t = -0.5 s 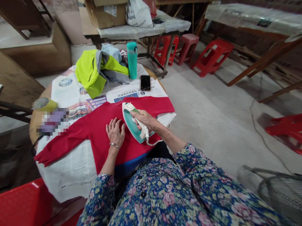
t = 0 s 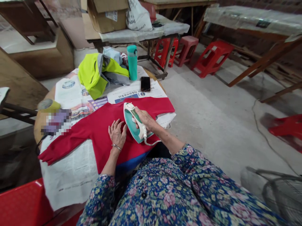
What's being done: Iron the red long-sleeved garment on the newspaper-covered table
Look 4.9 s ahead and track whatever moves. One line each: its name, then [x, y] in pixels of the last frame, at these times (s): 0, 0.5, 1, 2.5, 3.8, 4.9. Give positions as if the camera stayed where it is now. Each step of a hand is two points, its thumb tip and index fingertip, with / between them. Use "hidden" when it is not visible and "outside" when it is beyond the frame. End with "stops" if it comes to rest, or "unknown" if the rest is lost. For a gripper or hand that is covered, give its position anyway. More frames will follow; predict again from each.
white and teal steam iron: [135, 123] [135, 125] [135, 122] [131, 128] [109, 142] [107, 135]
left hand: [123, 125]/[124, 122] [123, 126]/[123, 119] [123, 126]/[122, 119] [132, 116]/[128, 120] [105, 131]/[102, 136] [104, 125]/[101, 129]
right hand: [130, 103]/[133, 117] [129, 107]/[134, 119] [129, 104]/[134, 116] [139, 111]/[140, 113] [129, 119]/[127, 115] [127, 126]/[125, 124]

